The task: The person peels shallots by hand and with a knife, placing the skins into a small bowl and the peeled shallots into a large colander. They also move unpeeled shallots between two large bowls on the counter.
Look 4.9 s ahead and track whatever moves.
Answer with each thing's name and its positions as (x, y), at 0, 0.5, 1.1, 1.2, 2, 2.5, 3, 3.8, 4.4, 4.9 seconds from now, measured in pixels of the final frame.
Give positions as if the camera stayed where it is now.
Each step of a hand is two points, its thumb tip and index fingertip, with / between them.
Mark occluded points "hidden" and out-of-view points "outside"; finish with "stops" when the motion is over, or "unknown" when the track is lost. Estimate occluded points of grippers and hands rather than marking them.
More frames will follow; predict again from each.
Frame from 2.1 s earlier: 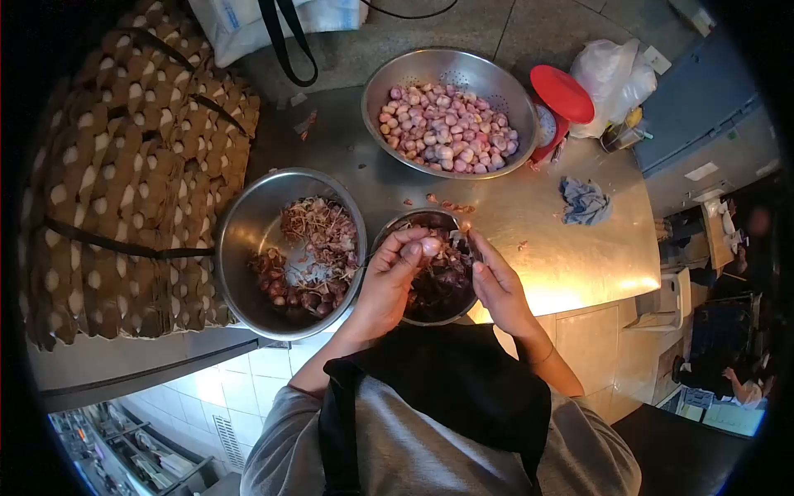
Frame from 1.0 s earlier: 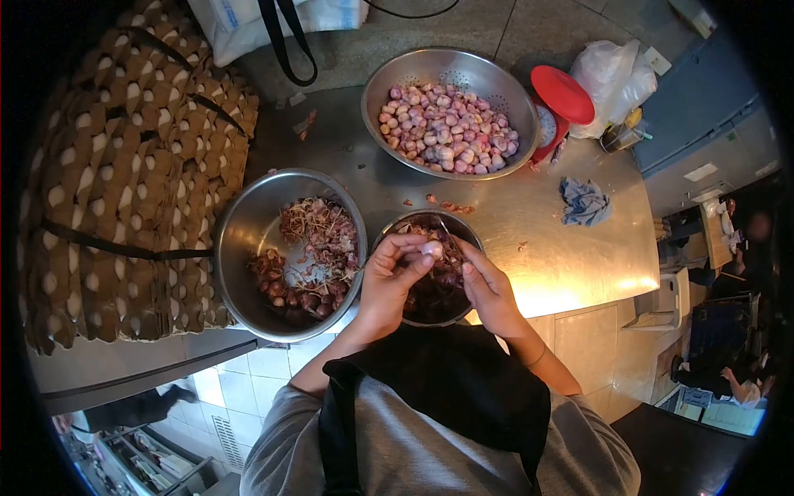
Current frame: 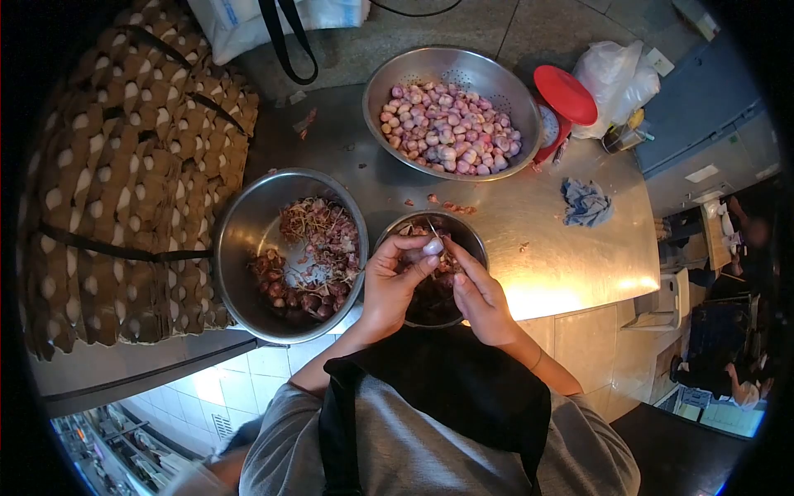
small paring knife: (438, 238) (441, 237) (444, 237) (441, 242) (466, 257) (467, 264) (460, 265) (458, 268) (465, 269) (461, 274)
left hand: (435, 262)/(428, 243) (435, 260)/(429, 242) (433, 253)/(431, 232) (433, 255)/(433, 234) (432, 253)/(429, 229) (346, 179)/(344, 159) (341, 247)/(324, 226) (330, 233)/(331, 221) (298, 240)/(296, 226) (327, 271)/(316, 255)
right hand: (457, 280)/(447, 253) (458, 274)/(449, 246) (463, 279)/(453, 244) (460, 280)/(453, 245) (478, 288)/(468, 255) (478, 291)/(468, 262) (476, 286)/(458, 277) (473, 287)/(457, 279) (475, 292)/(461, 278) (472, 293)/(458, 281)

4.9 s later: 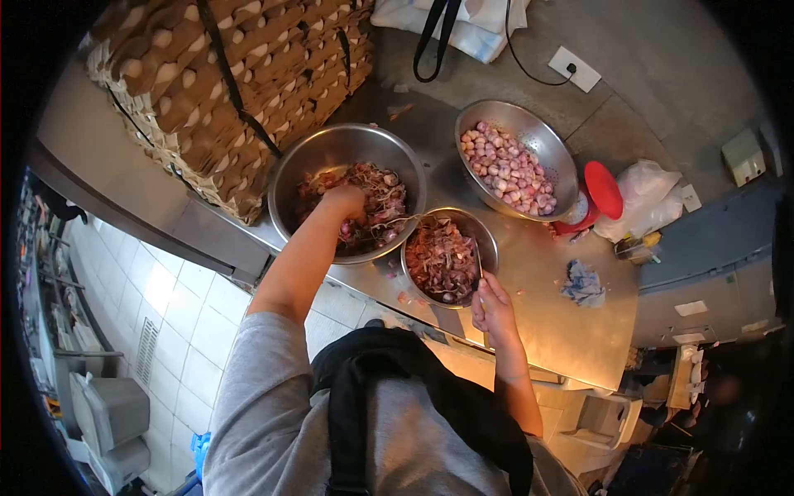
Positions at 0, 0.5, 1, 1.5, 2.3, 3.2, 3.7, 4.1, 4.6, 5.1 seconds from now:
small paring knife: (479, 264) (483, 261) (483, 243) (482, 253) (489, 249) (479, 244) (494, 236) (492, 234) (501, 235) (483, 236)
shallot: hidden (418, 227) (478, 241) (478, 251) (471, 260) (473, 244) (480, 251) (477, 247) (482, 240) (476, 235)
left hand: (357, 225)/(354, 209) (420, 237)/(415, 221) (476, 244)/(481, 235) (481, 259)/(477, 248) (468, 263)/(476, 253) (475, 249)/(472, 239) (479, 261)/(480, 246) (478, 256)/(481, 237) (478, 242)/(483, 228) (478, 243)/(477, 229)
right hand: (482, 282)/(473, 271) (489, 288)/(483, 260) (492, 273)/(492, 244) (488, 288)/(492, 261) (495, 273)/(488, 268) (480, 281)/(483, 252) (498, 263)/(491, 253) (497, 258)/(492, 253) (504, 255)/(500, 247) (488, 269)/(493, 241)

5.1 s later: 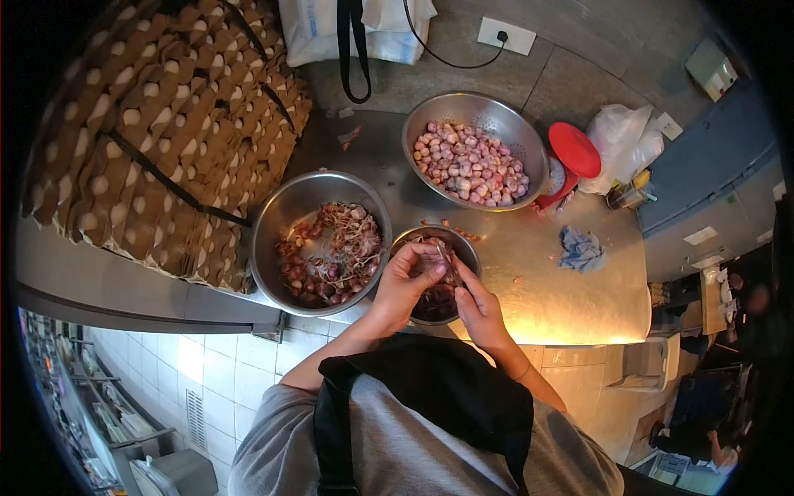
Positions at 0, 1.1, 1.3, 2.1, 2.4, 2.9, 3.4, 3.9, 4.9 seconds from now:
small paring knife: (447, 258) (448, 256) (445, 256) (462, 252) (441, 259) (441, 263) (447, 261) (473, 249) (468, 275)
left hand: (441, 268)/(438, 254) (436, 265)/(430, 249) (438, 267)/(430, 247) (428, 254)/(435, 245) (431, 259)/(437, 247) (433, 263)/(438, 253) (433, 263)/(438, 251) (438, 266)/(444, 253) (473, 167)/(473, 150)
right hand: (459, 289)/(458, 258) (457, 286)/(454, 257) (454, 286)/(453, 259) (466, 276)/(460, 255) (452, 286)/(455, 254) (454, 288)/(453, 259) (457, 286)/(456, 259) (476, 274)/(471, 253) (477, 304)/(475, 278)

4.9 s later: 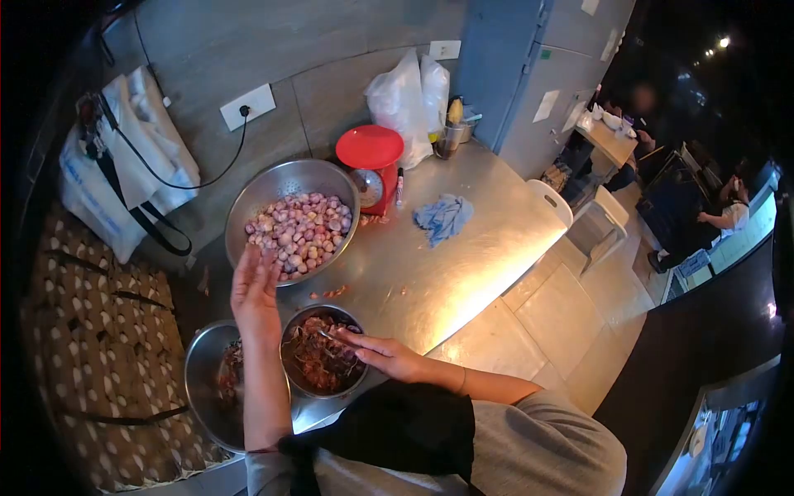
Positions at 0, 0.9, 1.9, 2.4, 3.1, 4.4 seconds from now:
small paring knife: (335, 339) (310, 339) stops
left hand: (260, 267)/(253, 251) (254, 366)/(231, 347) (259, 371)/(253, 364) (269, 360)/(260, 339) (218, 363)/(209, 349) (279, 385)/(275, 361)
right hand: (359, 354)/(344, 334) (329, 352)/(313, 337) stops

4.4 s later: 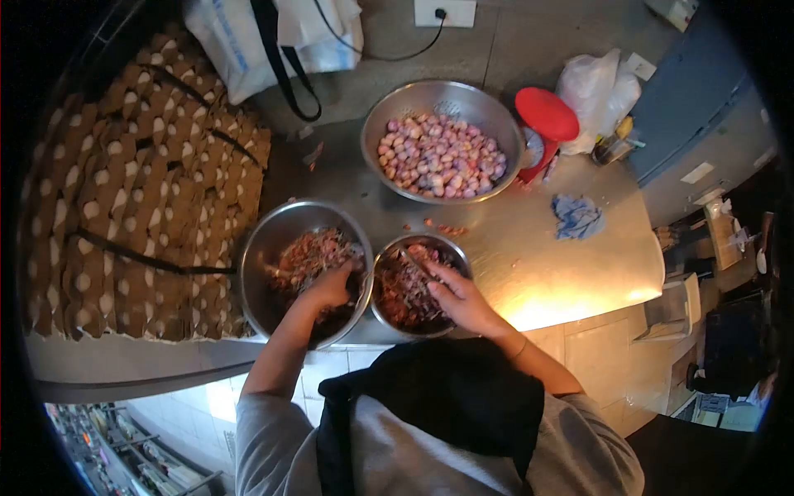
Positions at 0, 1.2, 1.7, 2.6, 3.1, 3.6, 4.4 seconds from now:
small paring knife: (416, 264) (414, 262) (414, 262) (485, 262) (522, 259) (513, 251) (465, 271)
left hand: (348, 293)/(357, 267) (326, 249)/(315, 237) (316, 245)/(305, 241) (471, 166)/(471, 158) (481, 158)/(484, 148) (439, 258)/(440, 245) (341, 263)/(332, 254)
right hand: (432, 286)/(427, 267) (431, 288)/(427, 266) (431, 288)/(427, 265) (497, 295)/(485, 266) (528, 291)/(524, 262) (520, 282)/(511, 255) (473, 296)/(464, 271)

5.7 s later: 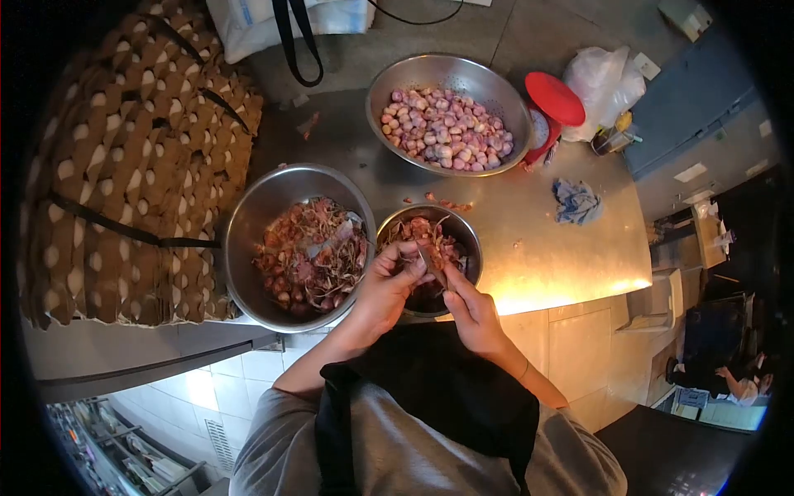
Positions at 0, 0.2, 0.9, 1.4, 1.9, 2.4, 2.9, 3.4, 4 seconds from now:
small paring knife: (431, 262) (430, 260) (438, 237) (463, 233) (444, 226) (441, 228) (469, 215) (431, 241) (461, 226)
shallot: (419, 257) (420, 259) (434, 258) (449, 239) (428, 246) (431, 245) (417, 240) (423, 245) (424, 246)
left hand: (419, 262)/(420, 246) (424, 263)/(422, 248) (440, 270)/(433, 250) (442, 274)/(431, 242) (426, 245)/(422, 228) (429, 249)/(427, 226) (413, 246)/(420, 224) (416, 249)/(416, 237) (408, 237)/(419, 228)
right hand: (448, 297)/(448, 263) (446, 288)/(446, 256) (452, 257)/(451, 263) (468, 244)/(462, 239) (462, 254)/(452, 249) (458, 250)/(450, 247) (478, 237)/(473, 211) (447, 268)/(443, 232) (470, 249)/(460, 222)

